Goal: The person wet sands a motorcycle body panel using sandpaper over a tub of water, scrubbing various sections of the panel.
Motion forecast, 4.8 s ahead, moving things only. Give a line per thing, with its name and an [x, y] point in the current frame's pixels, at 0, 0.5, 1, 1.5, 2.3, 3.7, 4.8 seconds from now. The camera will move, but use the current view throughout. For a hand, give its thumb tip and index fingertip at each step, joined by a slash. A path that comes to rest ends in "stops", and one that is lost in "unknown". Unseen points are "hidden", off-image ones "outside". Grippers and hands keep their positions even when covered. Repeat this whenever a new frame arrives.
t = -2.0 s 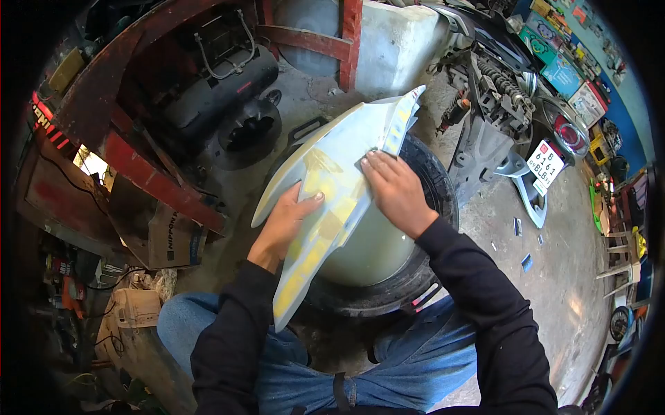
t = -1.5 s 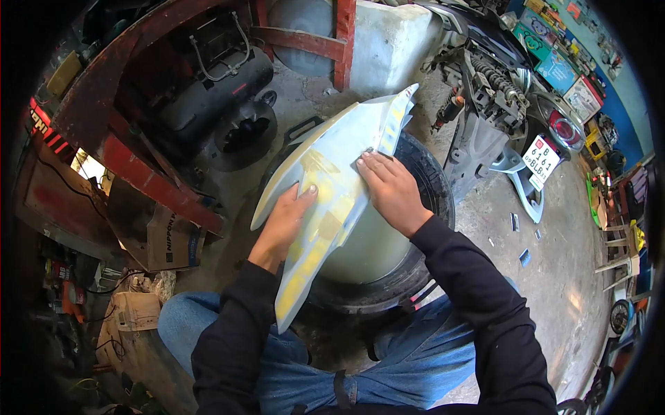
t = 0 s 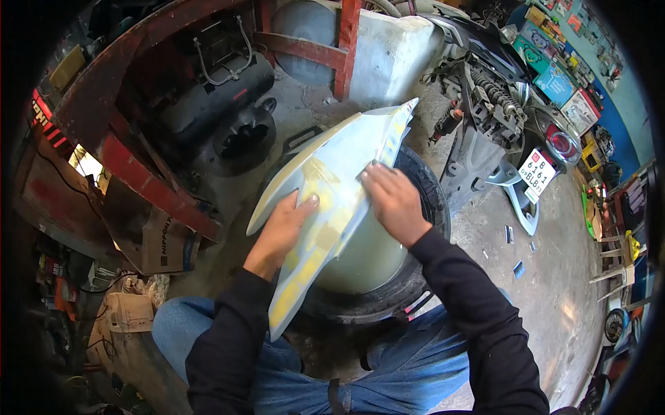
small dark piece of sandpaper: [370, 170] [372, 167] [364, 175] [358, 182] [356, 178] [361, 179] [363, 189]
right hand: [372, 192]/[363, 177] [373, 187]/[367, 169] [363, 202]/[354, 181] [364, 206]/[350, 186] [358, 204]/[349, 183] [363, 203]/[352, 185] [366, 214]/[356, 195]

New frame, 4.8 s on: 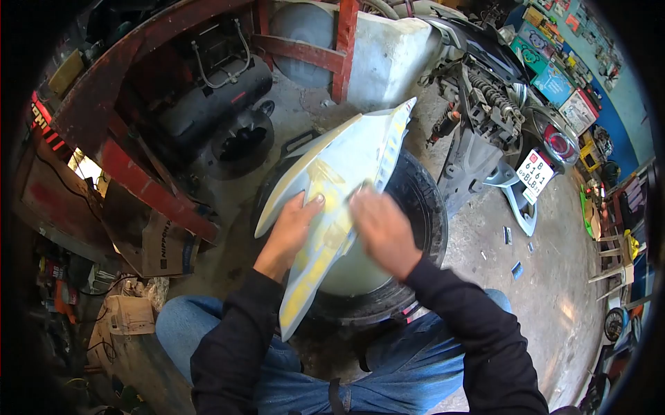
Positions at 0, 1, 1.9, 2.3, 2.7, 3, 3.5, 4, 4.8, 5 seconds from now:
small dark piece of sandpaper: [361, 193] [353, 205] [343, 204] [351, 192] [351, 194] [347, 196] [338, 215] [334, 227] [338, 222] [347, 200]
right hand: [363, 218]/[354, 199] [361, 227]/[350, 207] [352, 231]/[337, 216] [361, 217]/[345, 196] [355, 229]/[339, 209] [355, 222]/[339, 201] [349, 242]/[333, 225] [343, 250]/[329, 233] [345, 246]/[332, 229] [350, 228]/[339, 212]

